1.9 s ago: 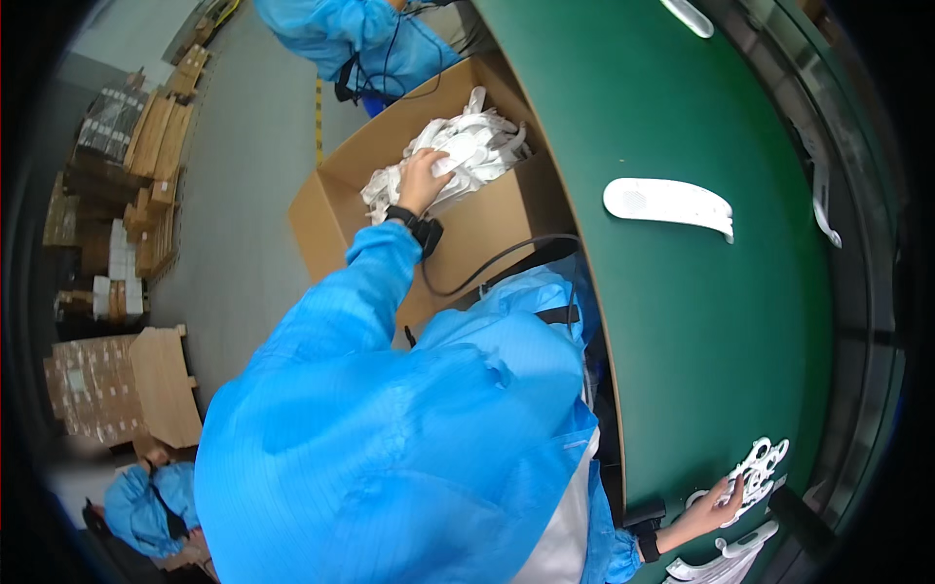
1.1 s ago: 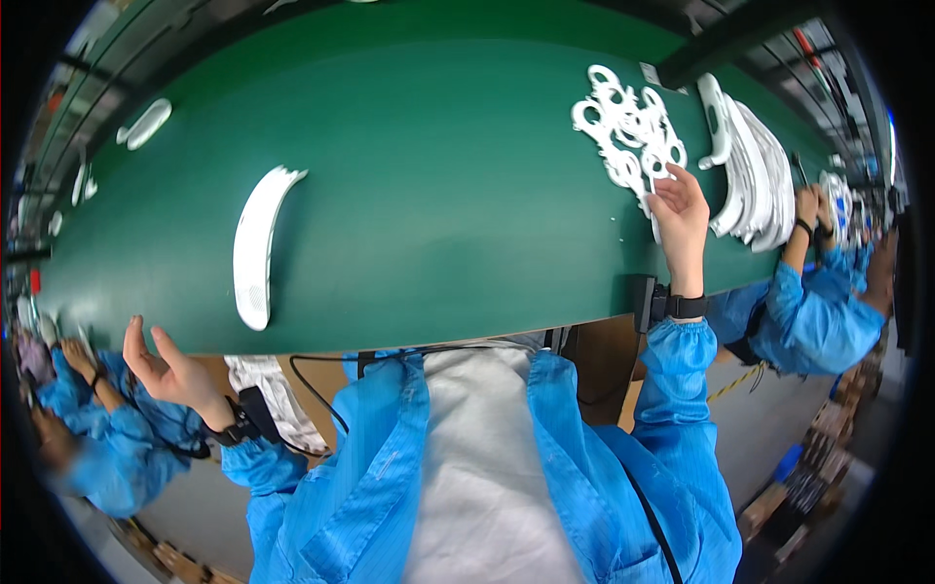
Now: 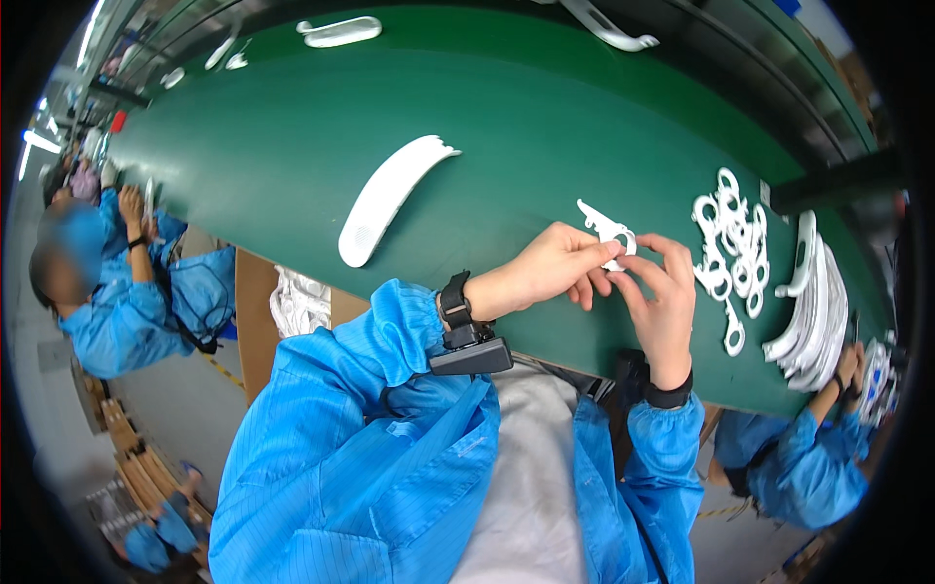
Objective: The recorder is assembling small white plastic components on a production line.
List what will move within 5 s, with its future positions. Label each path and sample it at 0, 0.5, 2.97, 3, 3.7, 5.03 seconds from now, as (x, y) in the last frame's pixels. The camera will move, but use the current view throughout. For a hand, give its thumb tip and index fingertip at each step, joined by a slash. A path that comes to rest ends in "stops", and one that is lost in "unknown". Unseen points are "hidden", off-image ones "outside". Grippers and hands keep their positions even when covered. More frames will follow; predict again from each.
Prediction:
white curved plastic shell: (387, 193) (397, 175) (532, 185) (532, 184) (533, 194) (273, 315)
white plastic ring lever: (611, 234) (622, 230) (582, 211) (582, 209) (570, 216) (275, 304)
left hand: (615, 242)/(613, 276) (401, 214)/(373, 172) (561, 213)/(574, 196) (562, 217)/(575, 196) (532, 229)/(566, 207) (290, 327)/(269, 321)
right hand: (616, 278)/(627, 259) (637, 256)/(641, 245) (584, 234)/(589, 212) (584, 232)/(590, 211) (569, 257)/(581, 227) unknown

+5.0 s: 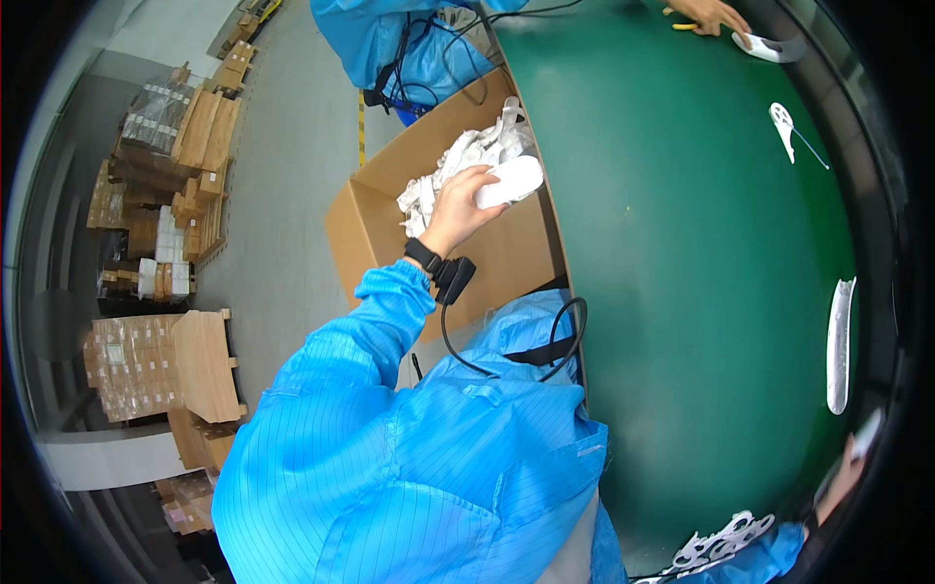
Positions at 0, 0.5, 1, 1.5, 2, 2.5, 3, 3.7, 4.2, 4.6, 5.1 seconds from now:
white curved plastic shell: (504, 182) (498, 153) hidden hidden hidden hidden hidden hidden hidden hidden hidden
white curved plastic shell: hidden (851, 384) (802, 398) (753, 410) (736, 356) (753, 324) (745, 319) (740, 328) (738, 321) stops
white plastic ring lever: hidden hidden hidden (757, 491) (759, 483) (756, 449) (765, 383) (762, 383) (763, 378) stops
left hand: (502, 206)/(495, 181) (494, 177)/(486, 146) (688, 261)/(734, 230) (767, 324)/(816, 323) (714, 366)/(755, 350) (723, 417)/(750, 434) (751, 358)/(762, 366) (753, 350)/(767, 356) (746, 363)/(766, 360) (735, 364)/(763, 355) (730, 365)/(757, 356)

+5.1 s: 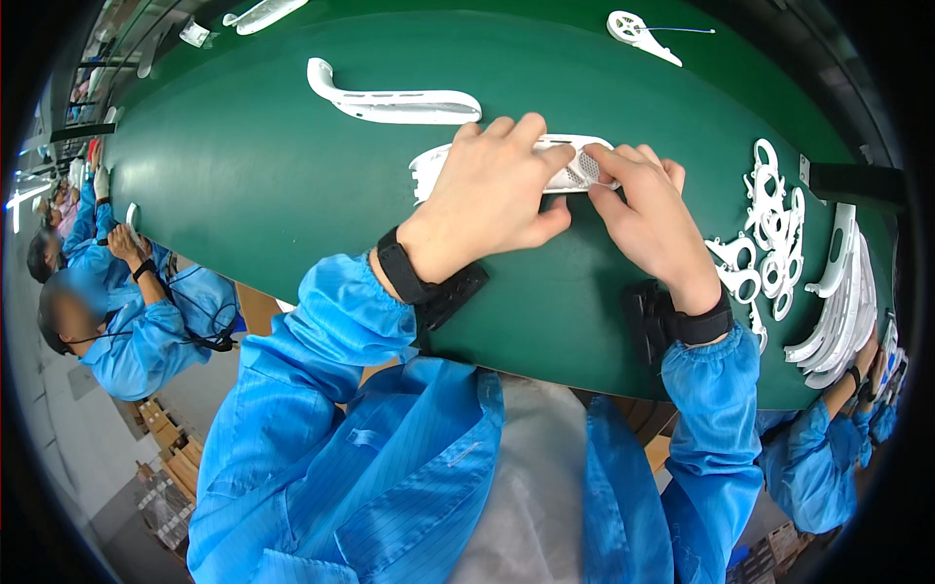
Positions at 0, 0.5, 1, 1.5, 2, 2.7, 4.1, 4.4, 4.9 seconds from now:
white curved plastic shell: (511, 164) (516, 162) (518, 167) (319, 269) (282, 307) hidden hidden hidden hidden
white plastic ring lever: (581, 164) (576, 165) (571, 177) (329, 248) hidden hidden hidden hidden hidden
white curved plastic shell: (394, 105) (394, 105) (394, 105) (394, 105) (394, 105) (455, 109) (474, 104) stops
white plastic ring lever: hidden hidden hidden (745, 231) (751, 235) (676, 263) (723, 213) (747, 226) (612, 221)
left hand: (552, 196)/(562, 152) (539, 191)/(562, 162) (537, 200)/(550, 162) (336, 298)/(309, 275) (308, 318)/(283, 310) (415, 109)/(411, 66) unknown
right hand: (600, 189)/(587, 155) (605, 216)/(584, 181) (600, 215)/(585, 190) (746, 238)/(749, 214) (755, 255)/(762, 235) (685, 283)/(693, 273) (733, 239)/(755, 222) (750, 242)/(755, 230) (619, 202)/(609, 189)

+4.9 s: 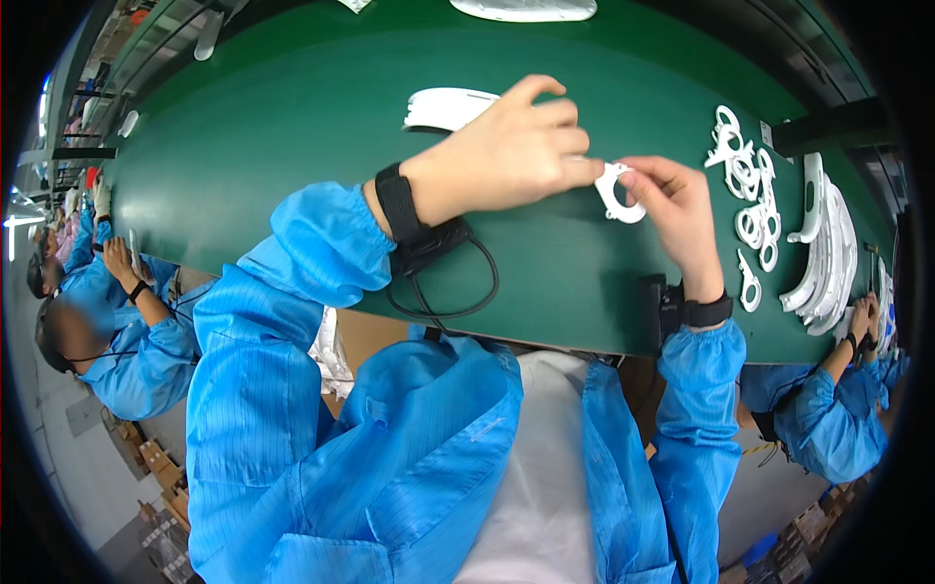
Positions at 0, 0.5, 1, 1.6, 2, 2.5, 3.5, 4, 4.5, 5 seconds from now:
white curved plastic shell: (470, 111) (492, 136) (487, 142) (499, 137) (416, 153) (288, 329) hidden hidden hidden hidden
white plastic ring lever: (618, 190) (556, 135) (550, 131) (544, 134) (436, 140) hidden hidden hidden hidden hidden
white curved plastic shell: (523, 9) (523, 9) (523, 9) (523, 9) (523, 9) (644, 51) (561, 153) (555, 151) (558, 158) (550, 156)
white plastic ring lever: hidden hidden hidden hidden hidden hidden (709, 135) (686, 167) (626, 162) (606, 164)
left hand: (560, 171)/(592, 163) (522, 121)/(540, 115) (516, 116)/(534, 111) (513, 151)/(533, 123) (412, 176)/(414, 142) (290, 348)/(272, 344) (556, 182)/(588, 150) (642, 183)/(676, 166) (592, 152)/(609, 145) (584, 157)/(595, 150)
right hand: (621, 175)/(611, 167) (559, 159)/(562, 137) (554, 161)/(558, 136) (556, 175)/(554, 153) (600, 135)/(587, 113) (651, 48)/(650, 38) (713, 144)/(711, 125) (682, 134)/(659, 107) (630, 180)/(635, 157) (600, 195)/(603, 172)

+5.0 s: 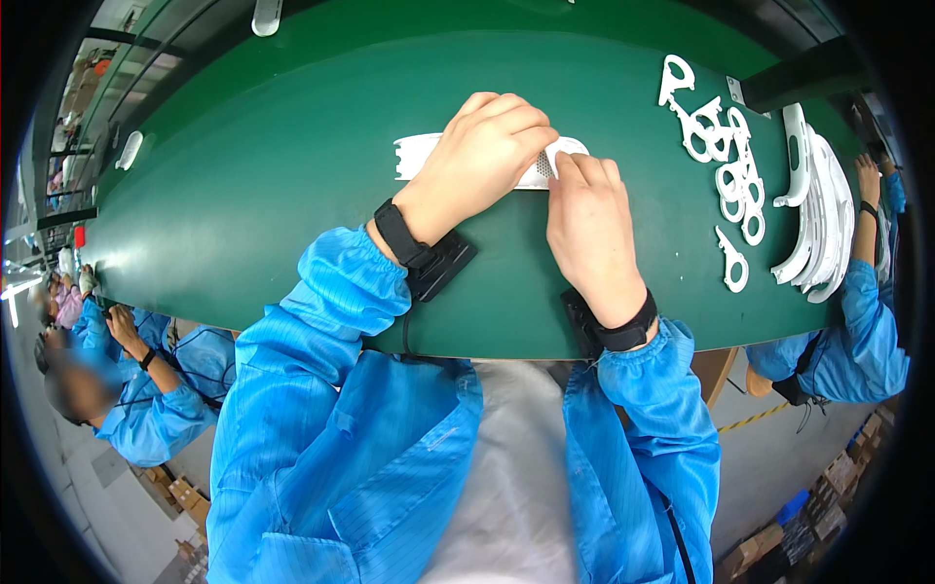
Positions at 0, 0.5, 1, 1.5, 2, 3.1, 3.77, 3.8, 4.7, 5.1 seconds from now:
white curved plastic shell: (494, 159) (492, 158) (481, 167) (477, 178) (286, 382) hidden hidden hidden hidden hidden
white plastic ring lever: (561, 155) (551, 159) (539, 163) (532, 166) hidden hidden hidden hidden hidden hidden
white curved plastic shell: hidden hidden hidden outside outside (480, 157) (449, 136) (449, 136) (421, 149) (421, 152)
white plastic ring lever: (675, 76) (675, 76) (675, 76) (675, 76) (675, 76) (675, 76) (685, 72) (687, 72) (499, 133) (490, 140)
left hand: (535, 151)/(546, 142) (524, 152)/(537, 144) (513, 191)/(525, 158) (485, 208)/(502, 166) (309, 398)/(285, 396) (455, 159)/(473, 149) (414, 105)/(415, 78) (421, 97)/(422, 69) (453, 140)/(462, 129) (447, 141)/(462, 129)
right hand: (559, 187)/(560, 163) (559, 184)/(557, 153) (564, 204)/(554, 181) (579, 180)/(568, 165) outside (498, 259)/(501, 180) (695, 57)/(690, 52) (697, 58)/(692, 54) (514, 151)/(512, 120) (502, 155)/(493, 131)

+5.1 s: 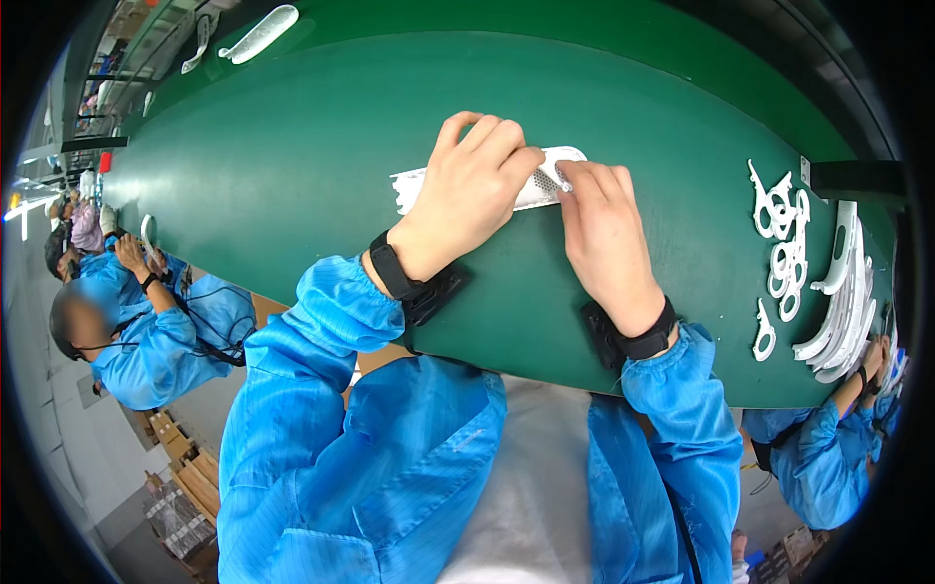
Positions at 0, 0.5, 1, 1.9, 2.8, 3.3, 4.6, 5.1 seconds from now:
white curved plastic shell: (491, 181) (489, 172) (494, 173) (284, 300) hidden hidden hidden hidden
white curved plastic shell: (260, 34) (260, 34) (260, 34) (260, 34) outside (458, 158) (438, 158) (438, 158)
white plastic ring lever: hidden hidden hidden (784, 163) (687, 212) (636, 218) (772, 170) (688, 183)
left hand: (515, 168)/(532, 160) (521, 166)/(537, 146) (521, 194)/(537, 164) (293, 303)/(274, 298) (377, 5)/outside (594, 199)/(576, 193) unknown
right hand: (564, 195)/(562, 169) (570, 180)/(559, 163) (575, 198)/(566, 188) (780, 178)/(784, 163) (675, 237)/(712, 195) (658, 210)/(656, 189) (762, 186)/(775, 166) (701, 172)/(678, 171)

